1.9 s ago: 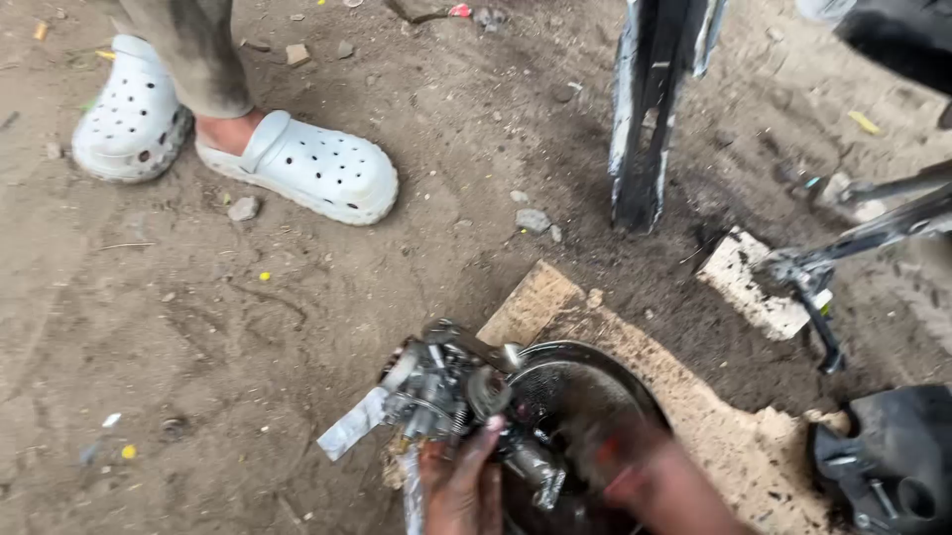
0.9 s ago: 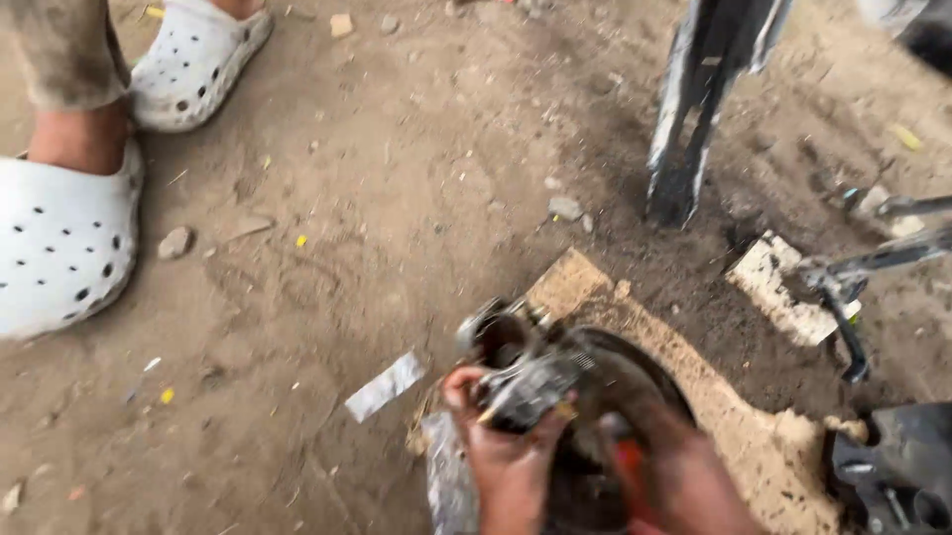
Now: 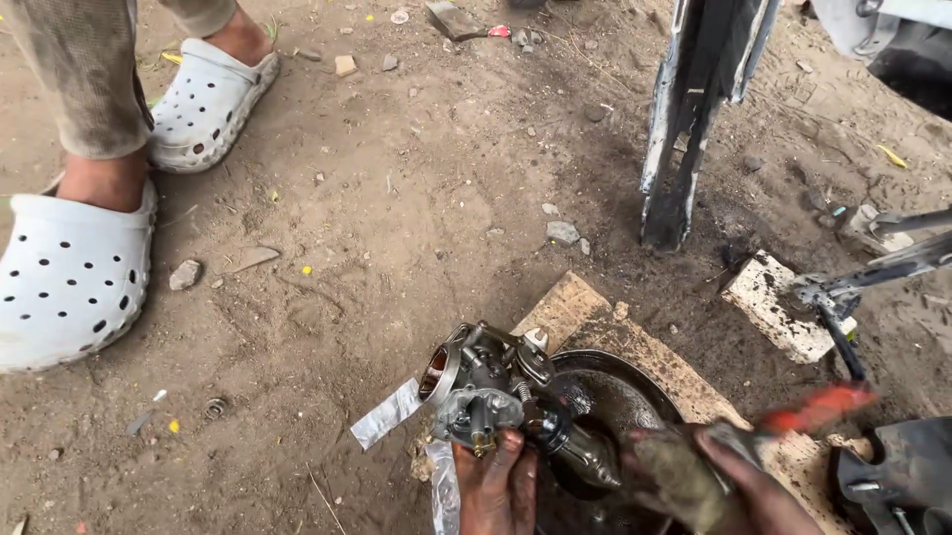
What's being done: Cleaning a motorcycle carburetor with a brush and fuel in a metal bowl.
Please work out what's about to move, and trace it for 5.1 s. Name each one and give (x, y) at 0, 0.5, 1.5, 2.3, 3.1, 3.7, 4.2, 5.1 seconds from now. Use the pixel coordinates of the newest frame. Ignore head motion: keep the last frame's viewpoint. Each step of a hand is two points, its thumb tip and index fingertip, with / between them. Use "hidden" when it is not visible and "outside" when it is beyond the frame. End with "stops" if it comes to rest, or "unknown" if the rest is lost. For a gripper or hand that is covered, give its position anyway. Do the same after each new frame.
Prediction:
metal carburetor: (491, 394) (492, 403) (496, 424) (530, 437) (582, 452) (570, 444) (567, 457) (508, 417)
red-handled brush: (751, 438) (704, 408) (621, 502) (727, 472) (733, 453) (783, 428) (702, 382) (623, 441)
right hand: (702, 442)/(693, 431) (671, 415)/(661, 411) (620, 496)/(599, 453) (634, 451)/(636, 418) (678, 418)/(671, 379) (684, 408)/(677, 374) (663, 406)/(655, 378) (626, 468)/(610, 451)

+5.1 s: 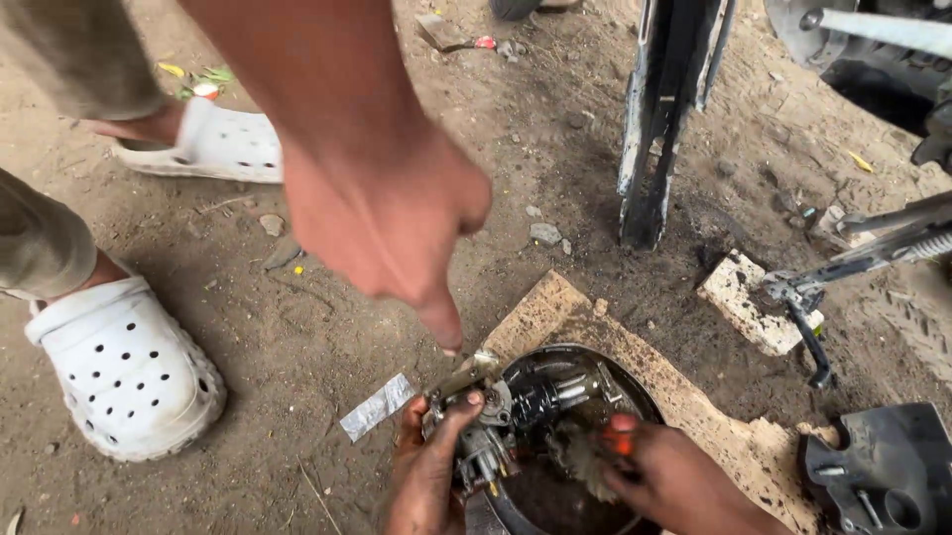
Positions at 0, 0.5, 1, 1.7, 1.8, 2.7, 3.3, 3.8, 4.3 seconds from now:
metal carburetor: (498, 416) (510, 412) (529, 408) (512, 409) (513, 409) (548, 444) (549, 450) (555, 452) (539, 451)
red-handled brush: (610, 443) (692, 445) (602, 479) (697, 403) (712, 438) (653, 473) (710, 396) (716, 441) (689, 477)
left hand: (478, 397)/(426, 401) (479, 388)/(448, 395) (467, 379)/(452, 390) (495, 385)/(469, 389) (494, 385)/(469, 391) (511, 460)/(516, 451) (532, 465)/(530, 461) (534, 471)/(529, 475) (516, 458)/(527, 459)
right hand: (612, 469)/(597, 452) (615, 430)/(604, 402) (606, 476)/(588, 445) (610, 418)/(614, 387) (611, 421)/(615, 389) (593, 452)/(604, 415) (626, 416)/(625, 402) (651, 435)/(664, 411) (692, 445)/(660, 431)

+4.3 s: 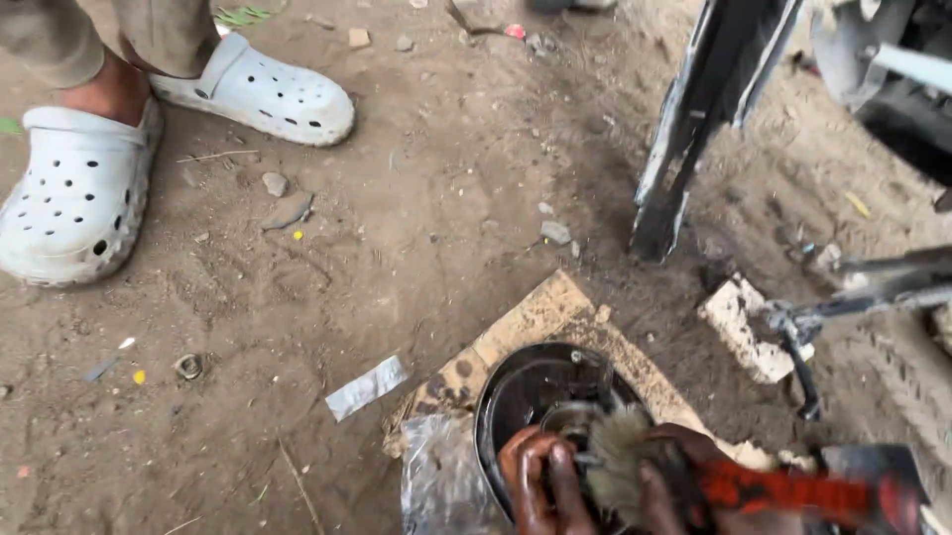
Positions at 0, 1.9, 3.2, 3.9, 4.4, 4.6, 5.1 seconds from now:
metal carburetor: (577, 443) (588, 480) (539, 408) (531, 403) (539, 403) (539, 368) (532, 393)
red-handled brush: (721, 484) (744, 508) (688, 426) (649, 415) (676, 459) (673, 426) (724, 449)
left hand: (553, 448)/(563, 450) (586, 482)/(541, 461) (538, 450)/(491, 364) (548, 451)/(507, 360) (560, 448)/(512, 367) (561, 418)/(513, 336) (539, 439)/(491, 352)
right hand: (728, 453)/(692, 437) (705, 514)/(699, 514) (644, 438)/(653, 428) (652, 442)/(655, 416) (632, 472)/(643, 445) (621, 504)/(633, 474) (618, 460)/(625, 432)

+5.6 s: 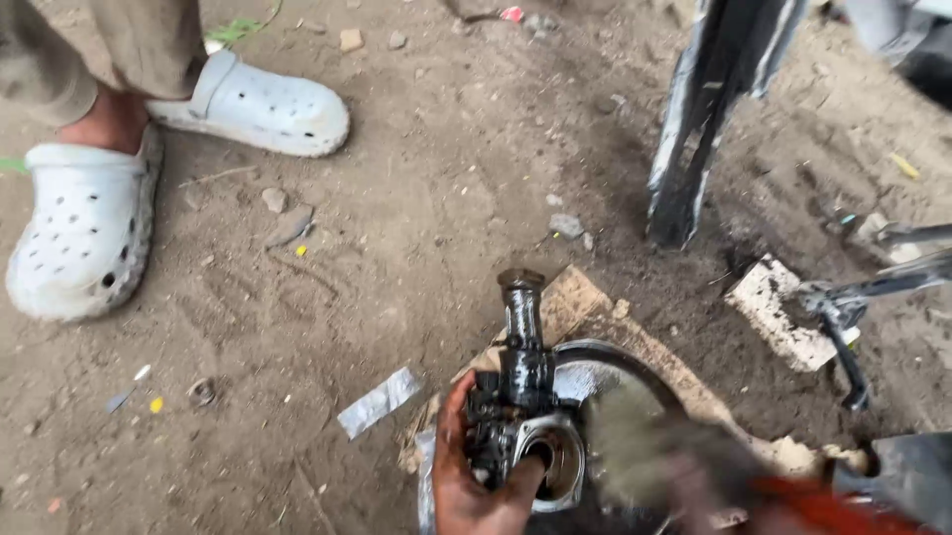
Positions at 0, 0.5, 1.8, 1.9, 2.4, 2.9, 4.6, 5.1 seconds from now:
metal carburetor: (525, 416) (511, 411) (537, 427) (538, 418) (516, 426) (519, 428) (490, 422) (524, 412)
red-handled brush: (744, 483) (780, 468) (754, 448) (792, 460) (740, 464) (640, 465) hidden hidden
left hand: (532, 454)/(476, 370) (514, 449)/(451, 364) (540, 459)/(479, 379) (536, 459)/(477, 380) (502, 455)/(462, 397) (475, 438)/(473, 407) (468, 467)/(436, 395) unknown
right hand: (681, 452)/(683, 436) (639, 495)/(644, 476) (658, 454)/(661, 427) (673, 441)/(671, 431) (636, 449)/(646, 435) (653, 423)/(674, 404) unknown

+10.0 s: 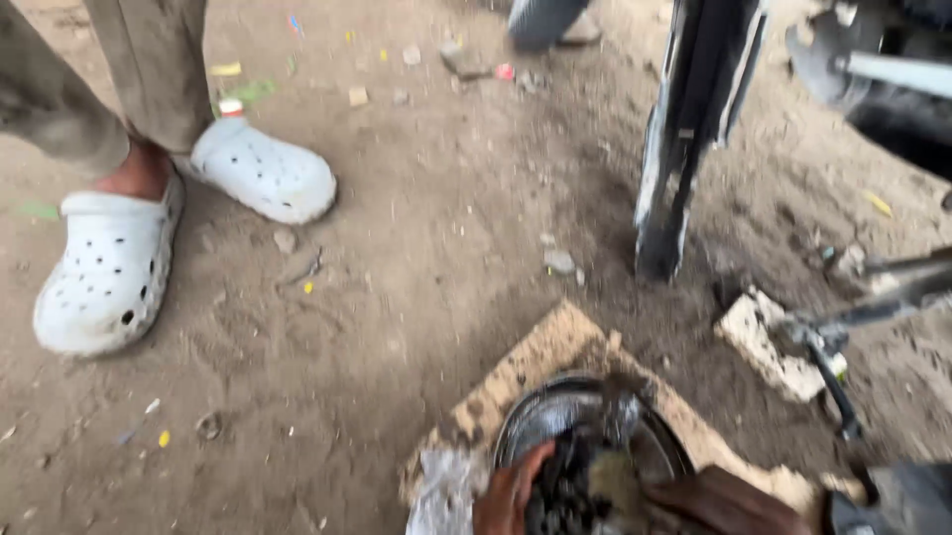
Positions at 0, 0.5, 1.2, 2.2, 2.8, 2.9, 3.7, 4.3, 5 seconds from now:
metal carburetor: (580, 473) (575, 461) (584, 477) (570, 465) (571, 461) (561, 464) (557, 450) (556, 462) (559, 465)
red-handled brush: (654, 505) (779, 497) (670, 513) (679, 400) (733, 495) (747, 503) (667, 495) (770, 482) (726, 493)
left hand: (592, 489)/(545, 402) (593, 505)/(539, 418) (578, 491)/(554, 431) (559, 485)/(529, 414) (575, 525)/(519, 418) (583, 519)/(503, 419) (556, 521)/(512, 431) (562, 532)/(510, 427) (558, 527)/(515, 434)
right hand: (657, 486)/(650, 443) (752, 477)/(757, 450) (668, 508)/(653, 474) (610, 424)/(617, 411) (662, 493)/(664, 471) (678, 484)/(688, 468) (638, 506)/(616, 474) (737, 463)/(738, 441) (663, 470)/(657, 460)

